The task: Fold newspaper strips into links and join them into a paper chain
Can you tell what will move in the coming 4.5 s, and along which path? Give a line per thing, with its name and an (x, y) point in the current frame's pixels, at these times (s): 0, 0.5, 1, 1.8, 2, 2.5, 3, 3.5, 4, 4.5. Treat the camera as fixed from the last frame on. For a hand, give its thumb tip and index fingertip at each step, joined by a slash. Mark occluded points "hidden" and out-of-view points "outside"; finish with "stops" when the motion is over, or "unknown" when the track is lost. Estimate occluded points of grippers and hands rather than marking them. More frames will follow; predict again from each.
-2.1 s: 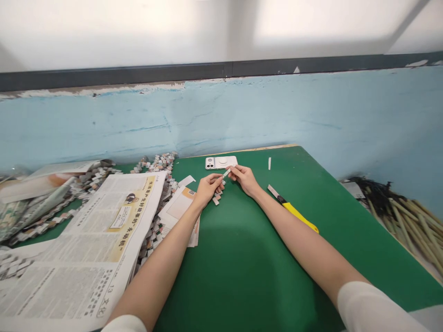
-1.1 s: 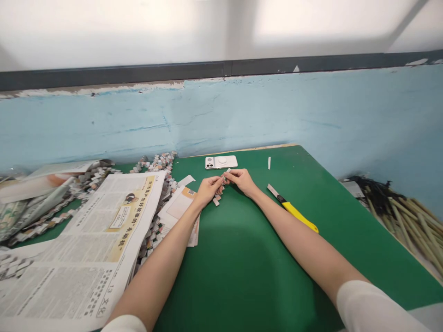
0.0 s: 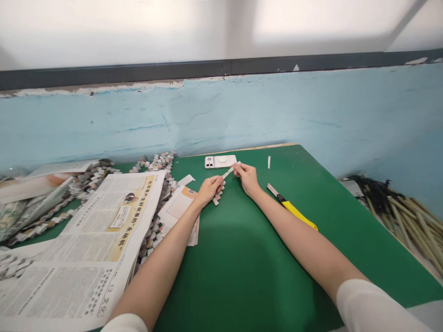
folded newspaper strip: (228, 172) (231, 168) (230, 173) (225, 174) (224, 175) (223, 179) (224, 177) stops
right hand: (235, 163)/(233, 170) (226, 172)/(228, 178) (239, 160)/(237, 167) (227, 169)/(222, 169) (228, 173)/(220, 167) (229, 178)/(215, 173) (229, 177)/(217, 174) (226, 172)/(223, 174) (227, 170)/(228, 178) (228, 167)/(229, 179)

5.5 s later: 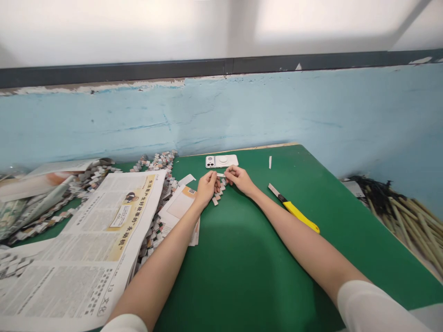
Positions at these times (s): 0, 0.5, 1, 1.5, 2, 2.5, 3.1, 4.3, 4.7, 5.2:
right hand: (224, 173)/(228, 175) (223, 173)/(229, 181) (225, 171)/(232, 181) (225, 171)/(228, 183) (225, 172)/(228, 183) (226, 171)/(228, 182) (226, 171)/(230, 181) (222, 175)/(226, 184) stops

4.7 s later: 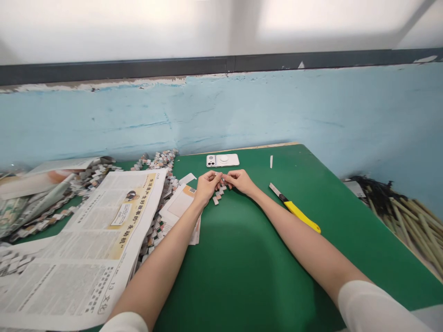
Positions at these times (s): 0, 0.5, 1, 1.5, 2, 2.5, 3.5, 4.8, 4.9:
right hand: (222, 176)/(226, 185) (223, 175)/(226, 186) (222, 176)/(228, 187) (222, 176)/(228, 186) (222, 176)/(226, 186) (223, 177)/(226, 186) (223, 176)/(223, 177) (228, 172)/(228, 169) (228, 172)/(228, 169)

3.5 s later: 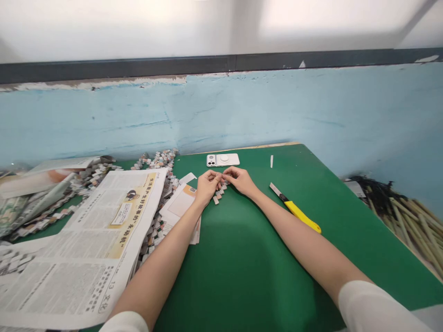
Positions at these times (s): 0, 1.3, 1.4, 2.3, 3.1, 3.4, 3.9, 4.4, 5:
left hand: (224, 173)/(220, 178) (226, 175)/(221, 177) (226, 175)/(221, 177) (226, 174)/(221, 171) (225, 174)/(219, 171) (221, 172)/(215, 170) (223, 174)/(216, 170) (220, 172)/(211, 169) (223, 173)/(217, 171)
right hand: (223, 176)/(224, 177) (228, 171)/(229, 168) (229, 171)/(229, 169) (230, 170)/(227, 169) (228, 167)/(230, 175) (228, 169)/(229, 179) (223, 175)/(226, 182) (224, 174)/(227, 185) (223, 175)/(222, 175)

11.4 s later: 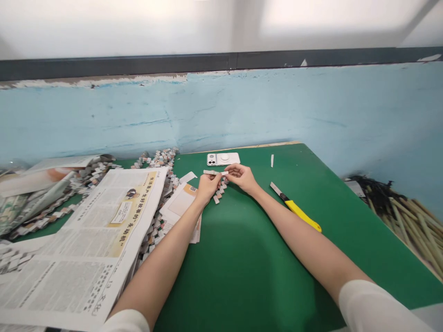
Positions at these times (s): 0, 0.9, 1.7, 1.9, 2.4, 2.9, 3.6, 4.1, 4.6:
folded newspaper strip: (215, 172) (216, 173) (217, 175) (217, 175) (218, 174) (215, 171) (225, 166) (227, 172) (225, 172)
left hand: (224, 172)/(220, 183) (224, 173)/(220, 182) (225, 174)/(220, 181) (226, 173)/(221, 181) (224, 174)/(219, 180) (224, 172)/(220, 178) (225, 171)/(222, 174) (230, 175)/(227, 178) (229, 175)/(227, 177)
right hand: (225, 176)/(226, 171) (226, 176)/(226, 171) (225, 175)/(226, 172) (226, 174)/(225, 171) (228, 170)/(228, 173) (224, 176)/(230, 181) (227, 169)/(228, 172) (228, 169)/(227, 170) (227, 172)/(221, 170)

